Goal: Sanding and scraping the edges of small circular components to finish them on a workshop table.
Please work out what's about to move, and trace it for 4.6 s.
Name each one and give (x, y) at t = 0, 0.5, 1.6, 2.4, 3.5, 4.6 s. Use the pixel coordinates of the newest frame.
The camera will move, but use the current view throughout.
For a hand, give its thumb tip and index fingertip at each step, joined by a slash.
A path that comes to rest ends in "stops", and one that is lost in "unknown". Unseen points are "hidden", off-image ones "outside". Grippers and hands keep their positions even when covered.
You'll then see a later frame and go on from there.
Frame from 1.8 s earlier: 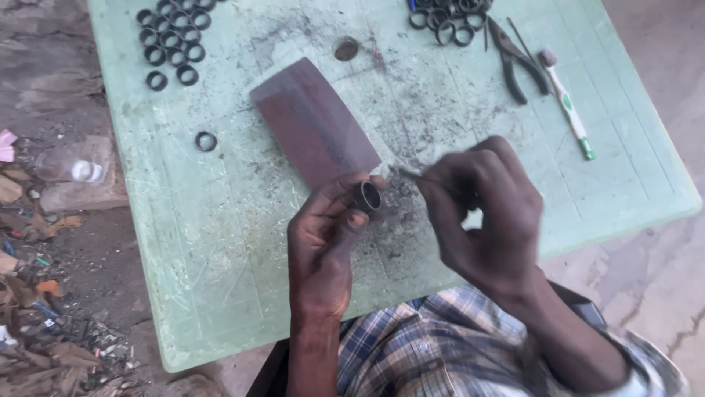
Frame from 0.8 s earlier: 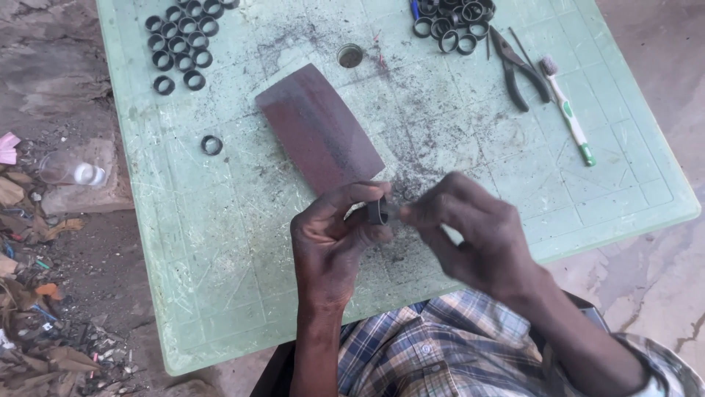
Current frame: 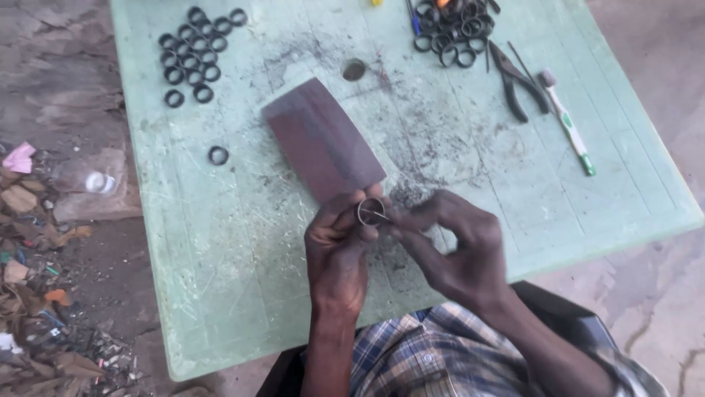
black plastic ring: (371, 212) (367, 209) (352, 206) (347, 204) (349, 217) (344, 207)
thin metal blade: (386, 218) (387, 214) (375, 179) (378, 186) (366, 202) (350, 203)
left hand: (379, 225)/(360, 192) (375, 219)/(358, 187) (355, 214)/(346, 189) (340, 212)/(342, 188) (358, 226)/(351, 200) (347, 213)/(359, 209)
right hand: (385, 232)/(390, 224) (382, 223)/(389, 229) (384, 194)/(393, 195) (392, 199)/(391, 190) (381, 201)/(380, 204) (357, 217)/(364, 213)

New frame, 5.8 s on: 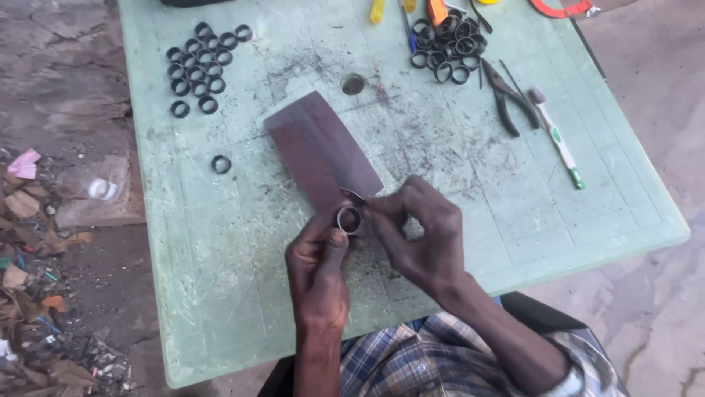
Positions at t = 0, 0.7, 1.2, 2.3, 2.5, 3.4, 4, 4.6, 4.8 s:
black plastic ring: (348, 219) (357, 217) (396, 149) hidden hidden hidden hidden hidden hidden
black plastic ring: (208, 106) (208, 106) (208, 106) (202, 102) (292, 128) hidden hidden hidden (296, 109)
thin metal blade: (355, 197) (369, 207) (455, 154) (467, 189) stops
left hand: (346, 231)/(347, 205) (364, 231)/(348, 198) (409, 159)/(401, 134) (212, 117)/(213, 94) (299, 132)/(298, 117) (321, 158)/(300, 132) (320, 159)/(297, 131) (323, 161)/(300, 132) (324, 163)/(305, 134)
right hand: (368, 209)/(373, 212) (370, 213)/(385, 222) (462, 165)/(467, 170) (498, 177)/(498, 172) (414, 178)/(419, 150) (348, 181)/(343, 170) (335, 159)/(334, 152) (340, 157)/(340, 150) (305, 116)/(296, 105)

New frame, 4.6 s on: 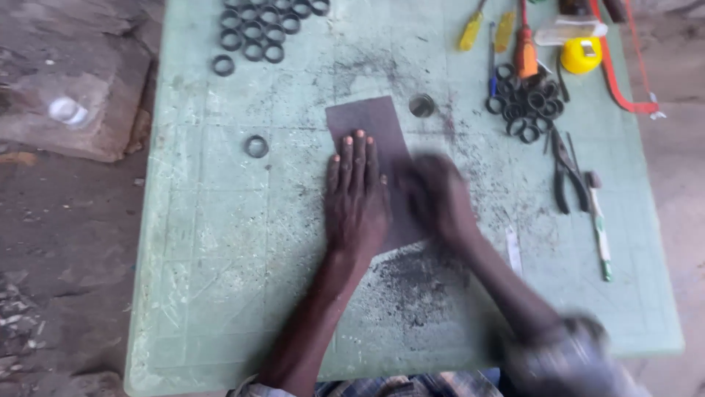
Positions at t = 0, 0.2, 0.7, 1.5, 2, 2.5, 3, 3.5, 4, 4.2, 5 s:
black plastic ring: hidden (385, 117) (410, 185) hidden hidden hidden (416, 193) hidden hidden hidden hidden
right hand: (405, 181)/(404, 173) (377, 122)/(374, 108) (398, 178)/(401, 171) (385, 117)/(391, 115) (386, 100)/(390, 105) (403, 190)/(405, 192) (407, 199)/(409, 181) (387, 111)/(385, 107) (380, 107)/(387, 104) (408, 116)/(403, 87) (403, 244)/(401, 243)

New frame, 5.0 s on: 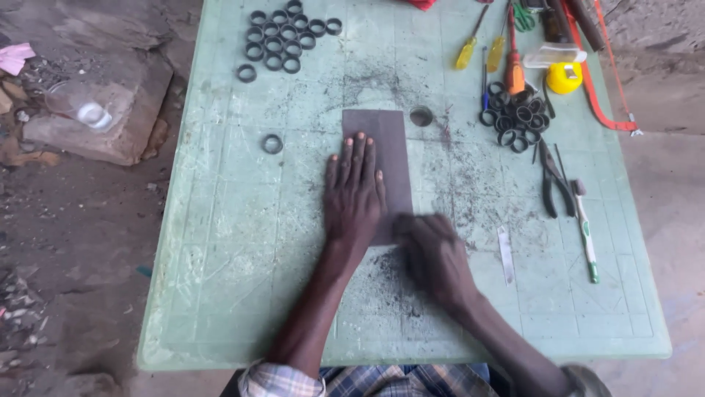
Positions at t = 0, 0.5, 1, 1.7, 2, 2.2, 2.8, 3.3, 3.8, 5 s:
right hand: (401, 238)/(399, 238) (408, 142)/(395, 150) (392, 107)/(388, 116) (390, 141)/(393, 136) (416, 187)/(406, 202) (384, 108)/(382, 113) (381, 124)/(383, 126) (441, 185)/(426, 156) (382, 101)/(396, 65) (375, 80)/(387, 47)

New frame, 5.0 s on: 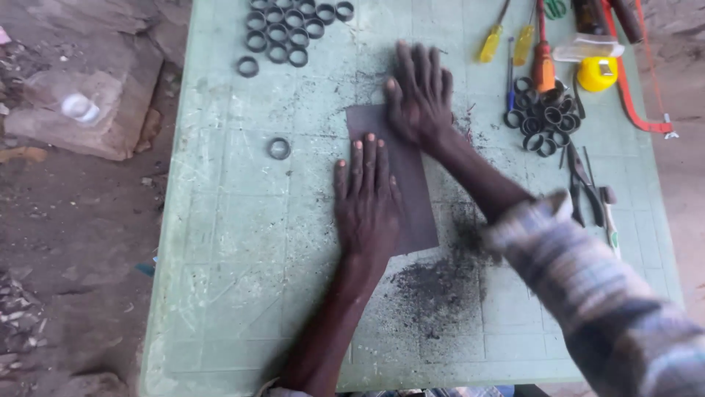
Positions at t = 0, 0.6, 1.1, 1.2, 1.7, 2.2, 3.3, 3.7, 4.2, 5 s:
black plastic ring: (405, 196) (405, 196) (405, 196) (405, 196) (428, 221) hidden hidden hidden hidden (435, 232)
dark maroon sandpaper sheet: (392, 181) (394, 180) (392, 180) (391, 183) (394, 189) (392, 187) (393, 180) (392, 175) (391, 176) (412, 193)
left hand: (393, 179)/(382, 141) (393, 178)/(385, 141) (389, 193)/(387, 156) (386, 196)/(388, 159) (387, 201)/(391, 164) (389, 193)/(385, 162) (390, 189)/(380, 151) (392, 189)/(381, 150) (392, 188)/(382, 148) (396, 196)/(395, 157)
right hand: (387, 78)/(400, 40) (395, 126)/(405, 84) (444, 133)/(427, 100) (478, 142)/(447, 112) (430, 208)/(421, 212) (429, 187)/(438, 151) (374, 94)/(375, 53) (393, 142)/(393, 105) (406, 214)/(406, 171) (519, 169)/(507, 121)

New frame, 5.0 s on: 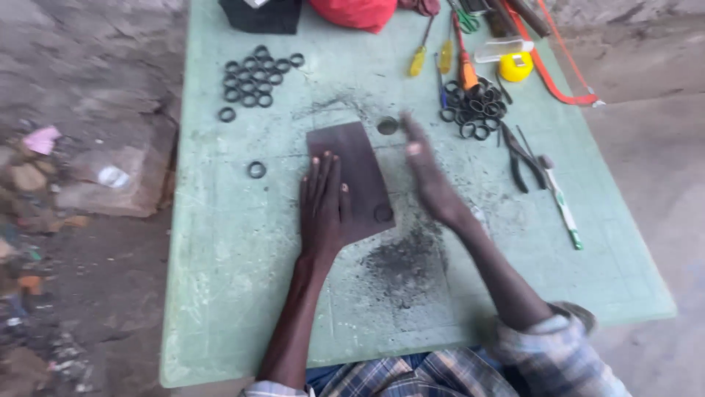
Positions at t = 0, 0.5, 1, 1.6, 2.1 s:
black plastic ring: (382, 214) (387, 219) (404, 219) (402, 221) (413, 227)
thin metal blade: (472, 217) (474, 214) (473, 214) (453, 218) (428, 231)
left hand: (344, 190)/(337, 159) (386, 232)/(394, 212) (404, 232)/(401, 204) (406, 233)/(401, 207) (417, 236)/(415, 213)
right hand: (412, 142)/(407, 113) (469, 226)/(478, 222) (477, 227)/(486, 214) (460, 225)/(448, 228) (430, 234)/(428, 255)

